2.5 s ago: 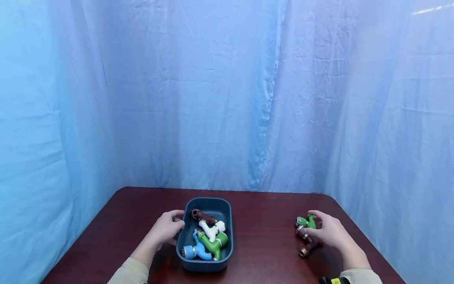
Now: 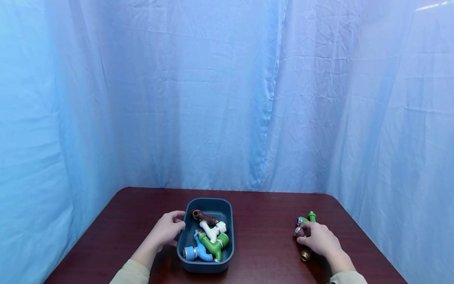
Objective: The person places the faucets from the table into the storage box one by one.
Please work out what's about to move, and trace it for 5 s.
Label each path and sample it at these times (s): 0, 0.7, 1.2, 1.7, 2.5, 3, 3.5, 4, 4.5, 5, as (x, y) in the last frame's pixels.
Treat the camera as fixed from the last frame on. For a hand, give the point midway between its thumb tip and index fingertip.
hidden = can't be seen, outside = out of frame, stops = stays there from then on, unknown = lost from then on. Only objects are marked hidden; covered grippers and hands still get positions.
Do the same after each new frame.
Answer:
brown faucet with brass end: (306, 235) (313, 222) (322, 217) (320, 217) (300, 211) (285, 206) (270, 204) (255, 202) (242, 200) (232, 201)
right hand: (301, 234) (306, 217) (315, 211) (312, 210) (293, 205) (278, 200) (263, 198) (248, 196) (236, 195) (225, 198)

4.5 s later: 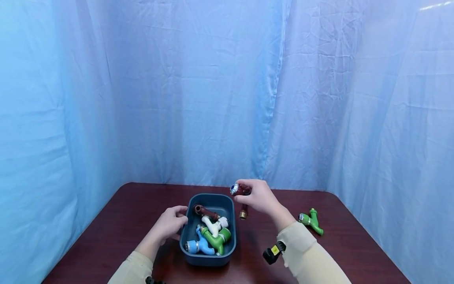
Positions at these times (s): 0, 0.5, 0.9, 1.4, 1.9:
brown faucet with brass end: (244, 196) (235, 196) (223, 201) (214, 209) hidden
right hand: (238, 191) (227, 194) (217, 198) (209, 204) unknown

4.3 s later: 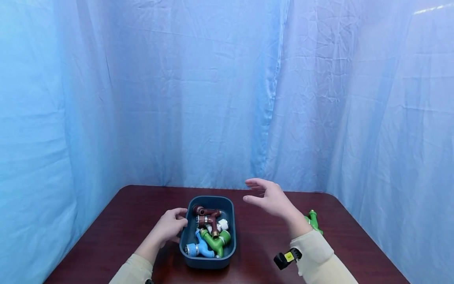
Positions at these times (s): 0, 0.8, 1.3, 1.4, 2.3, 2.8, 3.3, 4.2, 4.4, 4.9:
right hand: (248, 189) (272, 184) (288, 180) (292, 179) (310, 190) (311, 200) (309, 208) (304, 216) stops

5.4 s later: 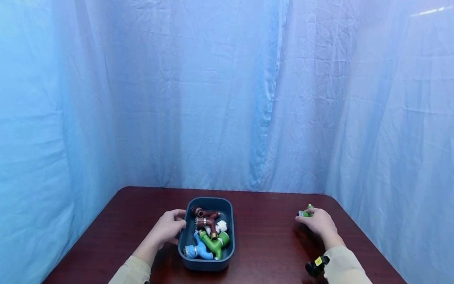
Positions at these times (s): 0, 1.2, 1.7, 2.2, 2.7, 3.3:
green faucet: (308, 213) (300, 194) (290, 195) (279, 196) (270, 196) hidden
right hand: (303, 214) (293, 194) (283, 196) (272, 198) (264, 199) unknown

